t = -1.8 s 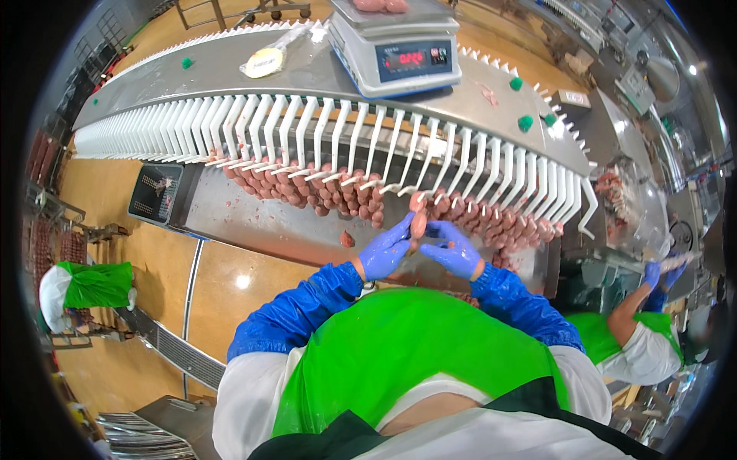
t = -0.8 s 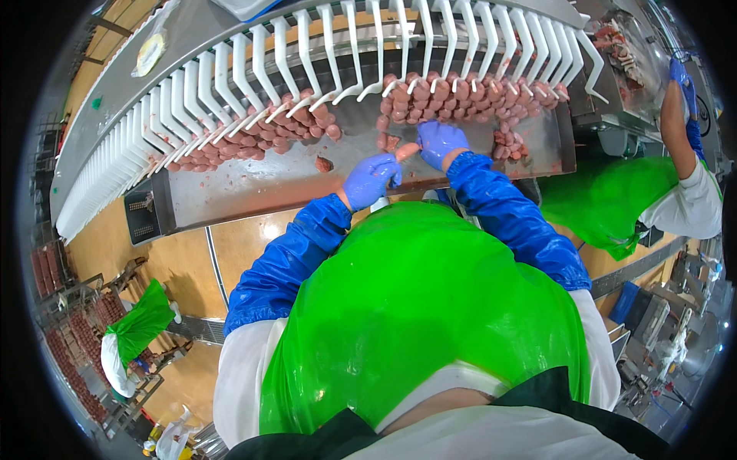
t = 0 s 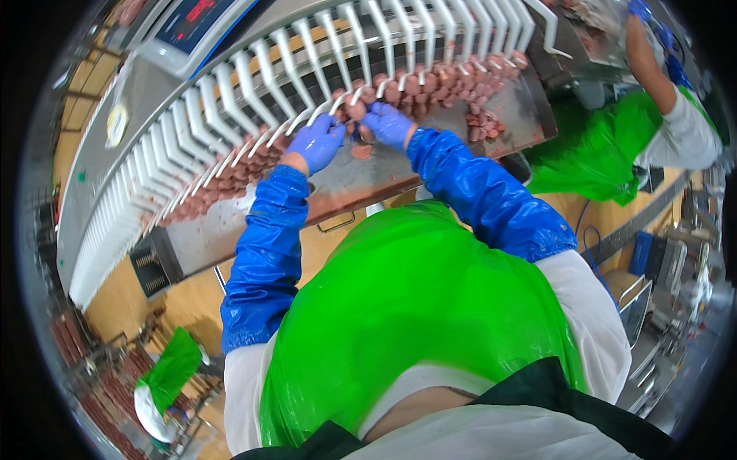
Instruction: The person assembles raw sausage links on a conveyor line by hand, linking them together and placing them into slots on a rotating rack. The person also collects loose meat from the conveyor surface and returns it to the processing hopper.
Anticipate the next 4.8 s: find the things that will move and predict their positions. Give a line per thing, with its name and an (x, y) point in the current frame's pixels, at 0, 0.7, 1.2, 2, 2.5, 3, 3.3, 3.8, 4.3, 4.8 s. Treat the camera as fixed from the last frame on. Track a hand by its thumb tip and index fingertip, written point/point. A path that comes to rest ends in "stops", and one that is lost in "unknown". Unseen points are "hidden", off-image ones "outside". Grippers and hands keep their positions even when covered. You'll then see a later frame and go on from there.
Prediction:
string of raw sausage links: (432, 92) (430, 96) (439, 82) (419, 94) (440, 86) (454, 84) (466, 81) (452, 82) (463, 80) (461, 76)
left hand: (340, 129)/(334, 129) (360, 155)/(358, 148) (335, 160)/(323, 140) (369, 191)/(364, 176) (465, 145)/(459, 129) (513, 113)/(513, 126) (485, 111)/(494, 117) (500, 83)/(489, 87) (515, 113)/(501, 105) (502, 101)/(496, 100)
right hand: (357, 121)/(350, 110) (362, 118)/(337, 121) (461, 115)/(462, 116) (509, 120)/(508, 113) (520, 108)/(518, 114) (524, 107)/(523, 102) (512, 104)/(507, 95) (499, 78)/(484, 67) (509, 88)/(495, 91) (550, 63)/(545, 54)

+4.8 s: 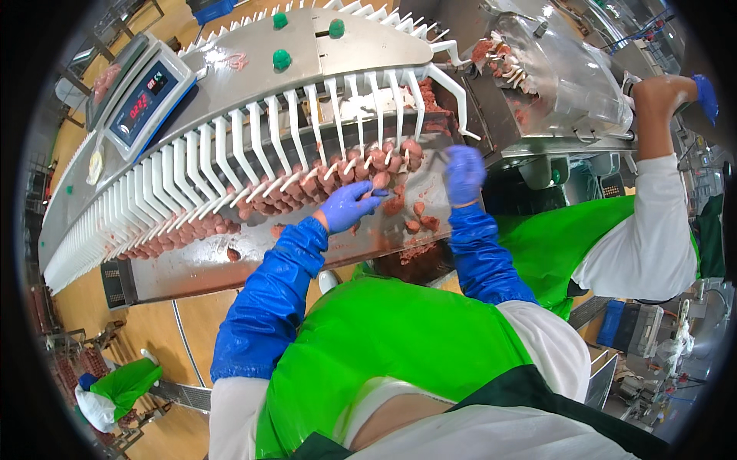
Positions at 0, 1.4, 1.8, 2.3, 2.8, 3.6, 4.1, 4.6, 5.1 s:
clump of loose raw meat scraps: (417, 219) (417, 219) (412, 226) (406, 234) (365, 236) (438, 254) (412, 250) stops
left hand: (379, 202)/(378, 199) (371, 205)/(368, 206) (344, 223)/(345, 211) (291, 262)/(268, 246) (340, 249)/(335, 237) (429, 257)/(437, 238) (271, 245)/(270, 234) (220, 280)/(218, 274) (219, 283)/(217, 279)
right hand: (451, 154)/(448, 144) (458, 138)/(456, 145) (415, 200)/(425, 192) (430, 151)/(452, 136) (375, 226)/(374, 222) (457, 237)/(448, 236) (455, 240)/(458, 240) (448, 229)/(452, 230) (449, 205)/(451, 203)

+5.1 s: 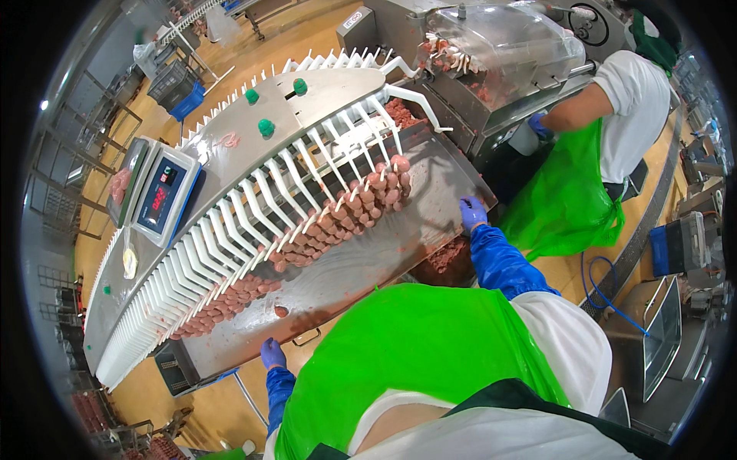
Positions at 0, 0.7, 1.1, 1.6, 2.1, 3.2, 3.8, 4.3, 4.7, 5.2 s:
long string of raw sausage links: hidden hidden hidden (425, 73) (412, 124) (422, 159) (403, 183) (406, 181) stops
left hand: (275, 341)/(272, 339) (280, 386)/(276, 384) (287, 411)/(284, 411) (287, 412)/(285, 412) (288, 398)/(286, 397) (425, 224)/(424, 236) (394, 239)/(396, 248) (399, 233)/(405, 230) stops
right hand: (460, 202)/(461, 199) (451, 110)/(436, 108) (444, 98)/(428, 94) (437, 91)/(423, 85) (399, 165)/(397, 175) (436, 214)/(440, 213) (426, 230)/(417, 223) (424, 216)/(423, 213) (416, 219)/(408, 215) (418, 203)/(415, 208)

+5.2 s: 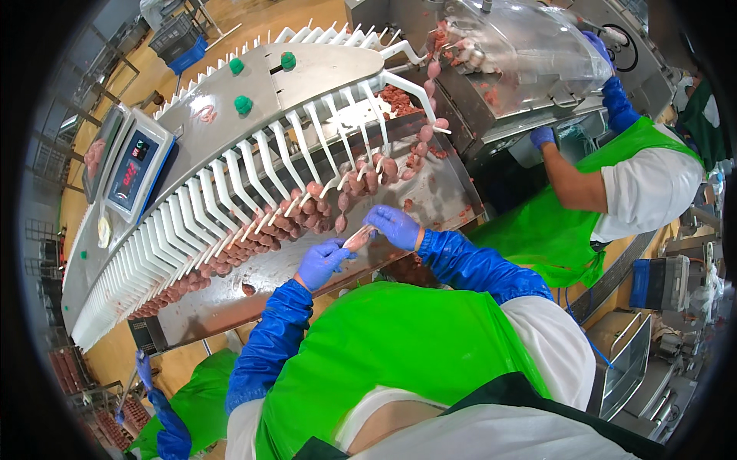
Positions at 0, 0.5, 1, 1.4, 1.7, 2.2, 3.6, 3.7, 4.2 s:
long string of raw sausage links: (357, 186) (363, 190) (357, 194) (363, 191) (361, 188) (344, 198) (346, 186) (341, 194) (330, 200)
left hand: (345, 252)/(351, 250) (348, 233)/(356, 231) (355, 254)/(359, 254) (364, 255)/(369, 255) (357, 246)/(363, 249) (355, 259)/(358, 266) (350, 216)/(342, 215) (355, 233)/(344, 226) (352, 237)/(343, 227)
right hand: (372, 220)/(368, 224) (364, 247)/(357, 240) (384, 205)/(379, 208) (432, 178)/(424, 179) (392, 210)/(388, 197) (406, 215)/(406, 213) (351, 201)/(348, 204) (346, 214)/(340, 216) (337, 209)/(321, 208)

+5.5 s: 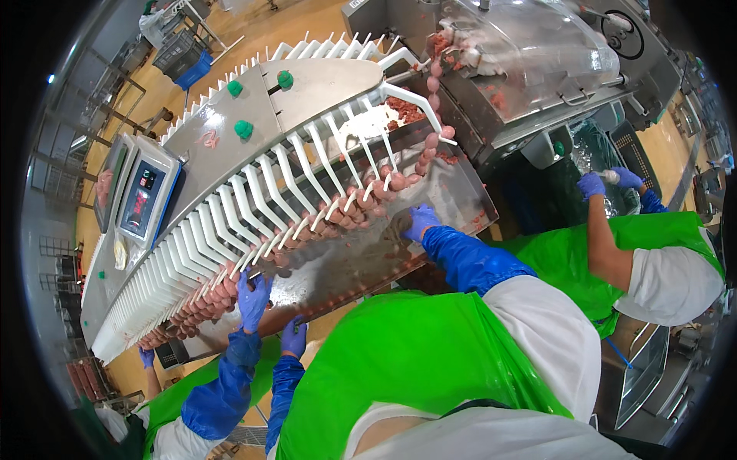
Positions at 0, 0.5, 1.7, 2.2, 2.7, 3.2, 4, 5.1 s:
long string of raw sausage links: (351, 213) (351, 213) (351, 213) (351, 213) (351, 213) (366, 203) stops
left hand: (303, 325)/(301, 317) (303, 321)/(300, 315) (303, 328)/(301, 324) (307, 329)/(306, 327) (308, 329)/(306, 327) (307, 328)/(307, 327) (311, 334)/(311, 333) (312, 333)/(312, 332)
right hand: (404, 235)/(413, 213) (408, 231)/(414, 210) (415, 226)/(420, 210) (417, 225)/(422, 209) (421, 211)/(423, 198) (440, 155)/(460, 127) (416, 187)/(418, 179) (417, 166)/(420, 153)

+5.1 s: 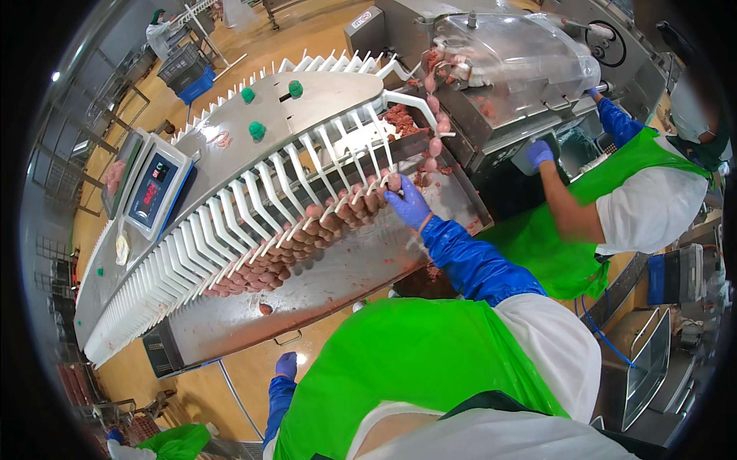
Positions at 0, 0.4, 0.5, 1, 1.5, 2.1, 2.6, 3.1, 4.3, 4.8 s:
right hand: (391, 189)/(395, 176) (401, 203)/(404, 203) (407, 198)/(412, 193) (413, 190)/(429, 172) (395, 205)/(400, 198) (400, 196)/(402, 190) (390, 201)/(389, 199) (413, 185)/(423, 175) (402, 194)/(405, 188) (402, 195)/(401, 191)

